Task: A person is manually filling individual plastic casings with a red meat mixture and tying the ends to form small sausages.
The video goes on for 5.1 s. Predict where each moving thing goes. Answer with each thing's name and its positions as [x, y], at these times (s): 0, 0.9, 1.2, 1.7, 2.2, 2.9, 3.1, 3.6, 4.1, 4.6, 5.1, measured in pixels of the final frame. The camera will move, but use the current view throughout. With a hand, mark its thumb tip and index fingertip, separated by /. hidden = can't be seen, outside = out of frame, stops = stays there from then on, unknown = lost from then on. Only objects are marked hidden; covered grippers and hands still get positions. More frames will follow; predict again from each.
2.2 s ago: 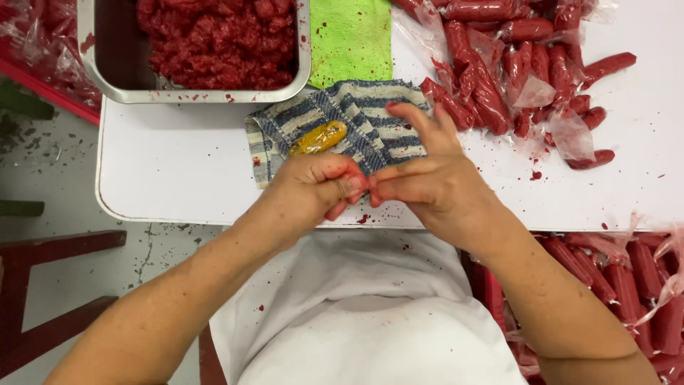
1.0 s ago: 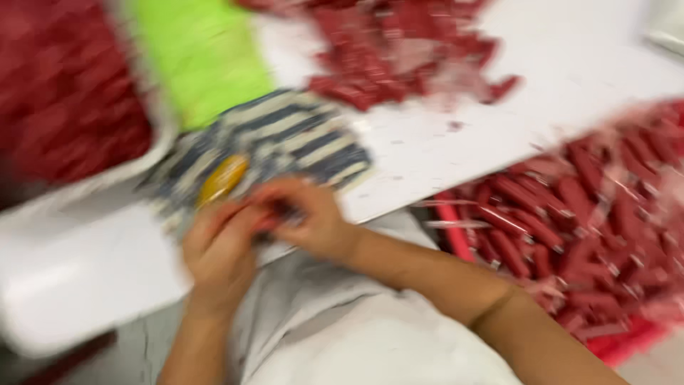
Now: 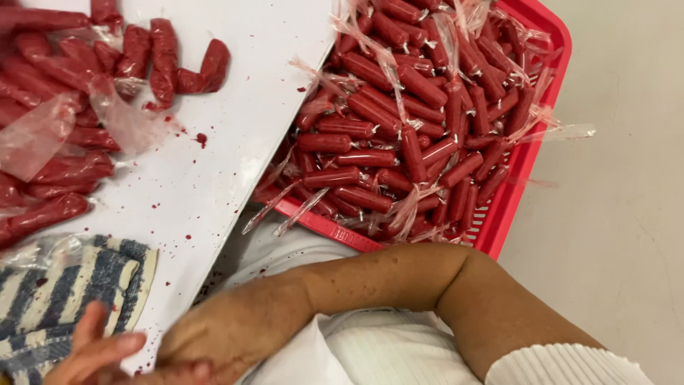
red sausage in plastic casing: [105, 11] [105, 11] [105, 11] outside [104, 277] [65, 368] [69, 358] [55, 350] outside [106, 363] outside
left hand: outside/[133, 364] [210, 288]/[225, 289] [203, 295]/[184, 254] [129, 346]/[128, 329] [136, 304]/[83, 273] outside outside outside outside outside outside
right hand: outside/[165, 384] [274, 308]/[291, 316] [386, 183]/[372, 142] outside [96, 284]/[73, 235] [80, 313]/[80, 326] [69, 338]/[62, 343] [113, 305]/[119, 310] [31, 357]/[27, 351] outside outside

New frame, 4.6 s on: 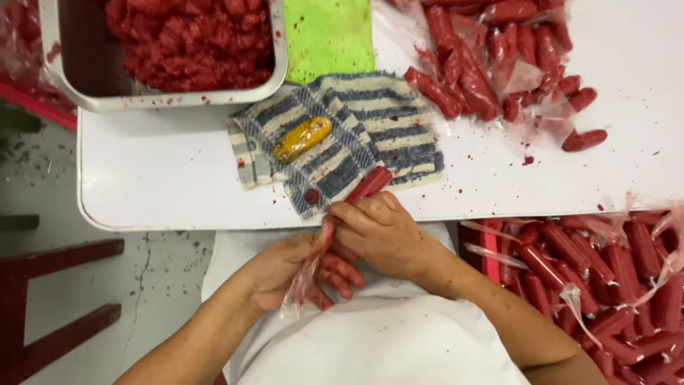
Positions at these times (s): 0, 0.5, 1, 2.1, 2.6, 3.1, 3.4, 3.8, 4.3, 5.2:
red sausage in plastic casing: [366, 188] [366, 292] [332, 147] [344, 187] [345, 186] [427, 227] hidden hidden hidden hidden
red sausage in plastic casing: [578, 102] [578, 102] [578, 102] [578, 102] [578, 102] [578, 102] [578, 102] [564, 105] [576, 86] [438, 169]
left hand: [327, 225]/[353, 257] [354, 260]/[346, 261] [380, 193]/[366, 222] [362, 206]/[352, 194] [342, 184]/[335, 166] [332, 166]/[306, 191] [385, 182]/[395, 149] [401, 170]/[411, 160] [397, 164]/[406, 159] [431, 189]/[432, 168]
right hand: [340, 231]/[335, 225] [402, 289]/[390, 299] [372, 177]/[372, 180] [361, 199]/[355, 185] [340, 196]/[348, 165] [434, 239]/[418, 215] outside [568, 125]/[576, 93] [565, 122]/[557, 105] outside

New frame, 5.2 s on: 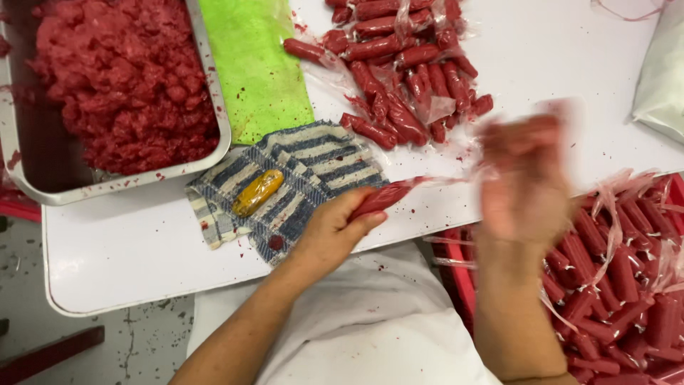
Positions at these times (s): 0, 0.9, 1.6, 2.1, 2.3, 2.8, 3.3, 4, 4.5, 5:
red sausage in plastic casing: [383, 198] [339, 243] [269, 279] [193, 318] [204, 317] [287, 223] [299, 222] [330, 311] [282, 212] [304, 221]
left hand: [383, 215]/[382, 197] [358, 255]/[354, 198] [285, 276]/[275, 294] [192, 316]/[207, 320] [239, 250]/[241, 289] [282, 198]/[313, 206] [256, 235]/[284, 234] [305, 292]/[301, 303] [323, 219]/[329, 240] [308, 225]/[314, 238]
right hand: [563, 135]/[565, 120] [362, 222]/[358, 233] [286, 231]/[308, 237] [193, 55]/outside [216, 229]/[208, 244] [289, 224]/[277, 239] [328, 207]/[323, 217] [340, 300]/[337, 315] [320, 202]/[320, 205] [327, 222]/[319, 225]

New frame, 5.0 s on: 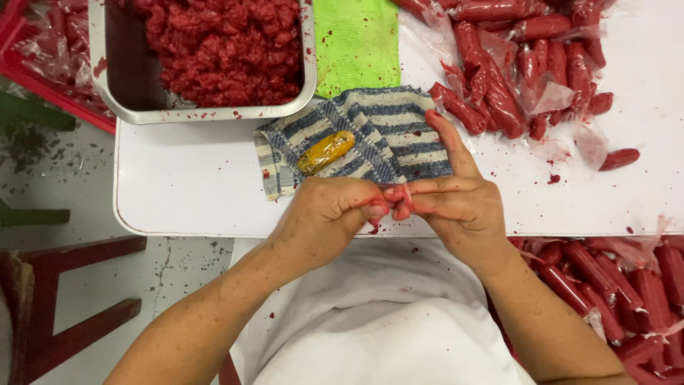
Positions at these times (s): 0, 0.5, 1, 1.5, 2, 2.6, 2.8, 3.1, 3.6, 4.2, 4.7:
red sausage in plastic casing: [383, 199] [401, 164] [415, 155] [413, 155] [435, 160] [421, 160] [422, 158] [413, 153] [407, 169] [374, 174] hidden
yellow plastic-wrapped tool: [326, 152] [338, 142] [339, 155] [354, 155] [424, 165] [403, 161] [405, 160] [353, 159] [316, 147] stops
left hand: [384, 204]/[388, 219] [368, 160]/[357, 139] [340, 161]/[342, 142] [361, 161]/[360, 143] [423, 156]/[421, 157] [401, 157]/[404, 148] [395, 159]/[400, 140] [357, 163]/[354, 144] [408, 204]/[408, 133] [386, 217]/[368, 186] [295, 217]/[311, 194]
right hand: [407, 206]/[400, 207] [436, 170]/[430, 171] [443, 156]/[449, 153] [441, 156]/[446, 153] [451, 163]/[442, 166] [442, 163]/[431, 166] [442, 162]/[434, 164] [446, 156]/[452, 148] [420, 178]/[411, 173] [378, 188]/[381, 168] [356, 222]/[334, 183]

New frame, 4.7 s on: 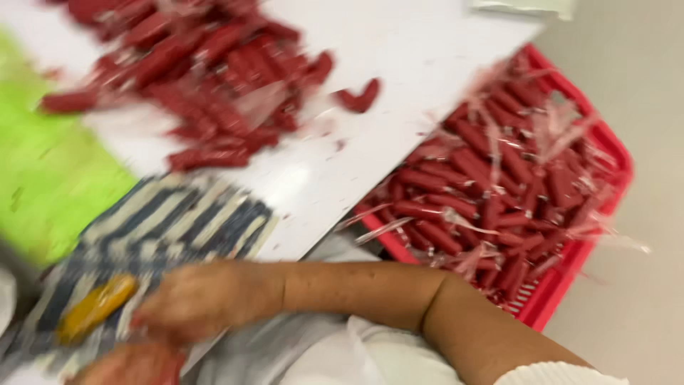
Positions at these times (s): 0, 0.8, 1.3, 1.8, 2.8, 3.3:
red sausage in plastic casing: [360, 99] [360, 99] [361, 107] [221, 232] [146, 332] [221, 274]
left hand: [162, 356]/[161, 323] [244, 255]/[245, 232] [227, 265]/[233, 249] [257, 249]/[207, 179] [131, 345]/[166, 323] [250, 339]/[256, 346]
right hand: [196, 331]/[152, 312] [518, 125]/[527, 97] [358, 109]/[365, 119] [262, 216]/[248, 211] [204, 263]/[215, 271] [249, 316]/[246, 315]

